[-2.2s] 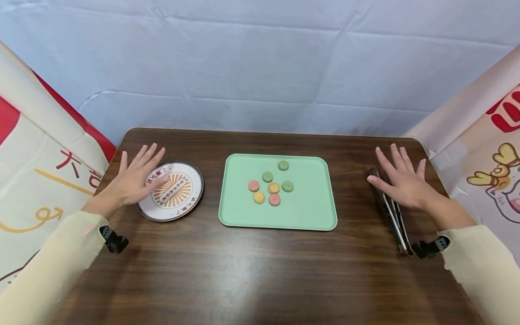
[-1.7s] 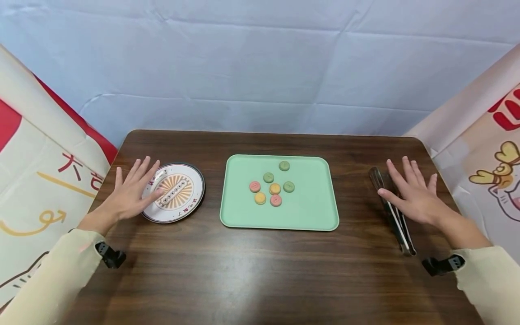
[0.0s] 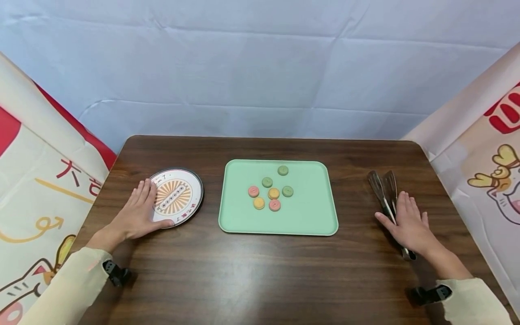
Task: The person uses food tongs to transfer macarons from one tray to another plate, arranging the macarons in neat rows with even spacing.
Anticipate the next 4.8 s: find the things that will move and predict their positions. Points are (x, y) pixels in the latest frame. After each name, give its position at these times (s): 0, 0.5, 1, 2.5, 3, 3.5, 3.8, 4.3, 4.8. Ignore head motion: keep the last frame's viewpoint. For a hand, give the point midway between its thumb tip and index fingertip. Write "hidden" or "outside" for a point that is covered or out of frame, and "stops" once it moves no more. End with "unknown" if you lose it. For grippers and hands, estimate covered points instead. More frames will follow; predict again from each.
metal food tongs: (393, 218) (393, 214) (392, 209) (398, 202) (398, 200) (393, 199) (390, 199) (385, 199) (371, 198)
right hand: (395, 201) (396, 203) (400, 205) (404, 200) (404, 200) (396, 200) (394, 198) (389, 197) (375, 198)

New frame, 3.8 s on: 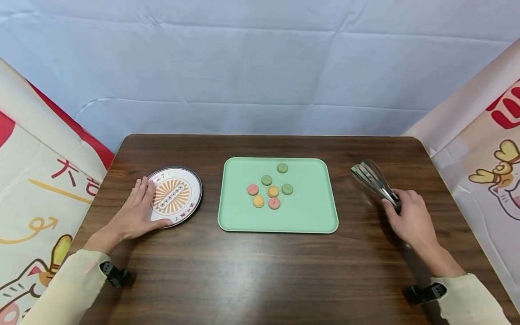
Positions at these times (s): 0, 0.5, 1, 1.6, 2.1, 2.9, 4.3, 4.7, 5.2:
metal food tongs: (391, 197) (386, 196) (372, 196) (354, 196) (342, 197) (331, 197) (318, 195) stops
right hand: (394, 196) (390, 195) (376, 196) (360, 198) (347, 199) (336, 198) (323, 197) stops

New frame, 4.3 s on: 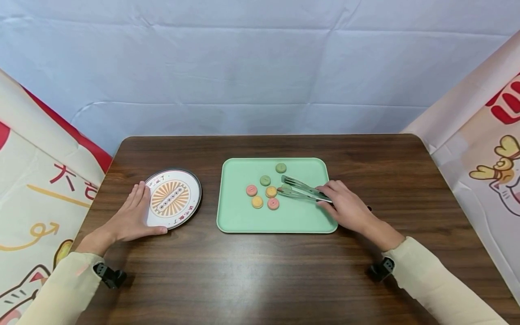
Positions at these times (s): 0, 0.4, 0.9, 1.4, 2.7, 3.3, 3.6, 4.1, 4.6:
metal food tongs: (317, 195) (316, 195) (316, 195) (316, 195) (313, 191) (307, 187) (302, 187) (294, 186) (282, 183)
green macaron: (286, 189) (286, 189) (287, 188) (286, 188) (284, 184) (277, 180) (272, 180) (263, 180) (252, 177)
right hand: (322, 196) (321, 196) (320, 197) (320, 197) (319, 193) (313, 189) (308, 189) (300, 188) (288, 185)

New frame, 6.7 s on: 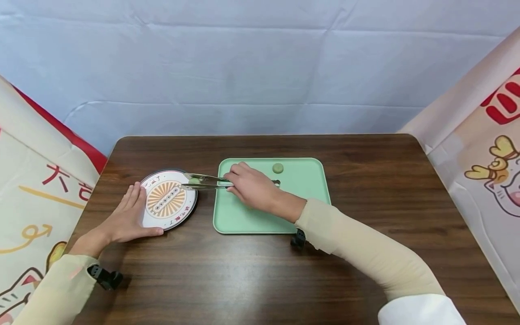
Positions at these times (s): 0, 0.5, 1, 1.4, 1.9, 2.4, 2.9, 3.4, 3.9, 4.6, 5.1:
metal food tongs: (223, 182) (213, 181) (202, 183) (196, 182) (185, 183) stops
green macaron: (193, 181) (184, 181) (175, 182) (168, 181) (158, 182) stops
right hand: (232, 184) (221, 183) (212, 185) (205, 185) (195, 186) stops

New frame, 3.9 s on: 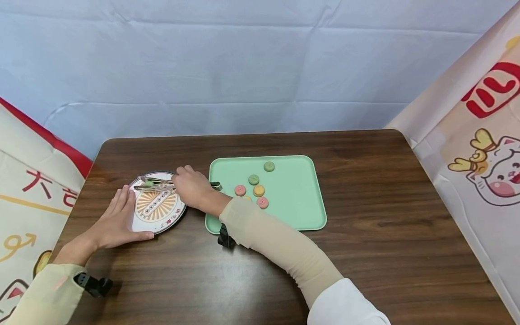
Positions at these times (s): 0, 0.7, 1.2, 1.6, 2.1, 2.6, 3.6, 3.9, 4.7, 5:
metal food tongs: (172, 185) (171, 185) (171, 185) (172, 185) (174, 186) (175, 185) (180, 185) (186, 186) (197, 187) (203, 187)
right hand: (182, 186) (182, 187) (182, 186) (183, 186) (184, 188) (182, 187) (186, 187) (192, 188) (204, 187) (210, 188)

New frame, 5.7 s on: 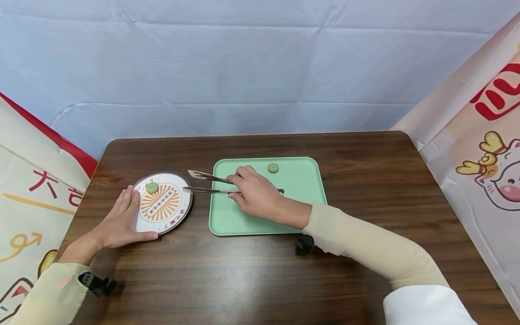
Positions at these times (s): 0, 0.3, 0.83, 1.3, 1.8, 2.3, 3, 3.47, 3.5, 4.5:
metal food tongs: (228, 187) (238, 186) (249, 186) (260, 187) (272, 185) (284, 184) (299, 180) (304, 179) stops
right hand: (234, 187) (242, 187) (254, 187) (265, 187) (276, 187) (286, 185) (300, 180) (306, 180) stops

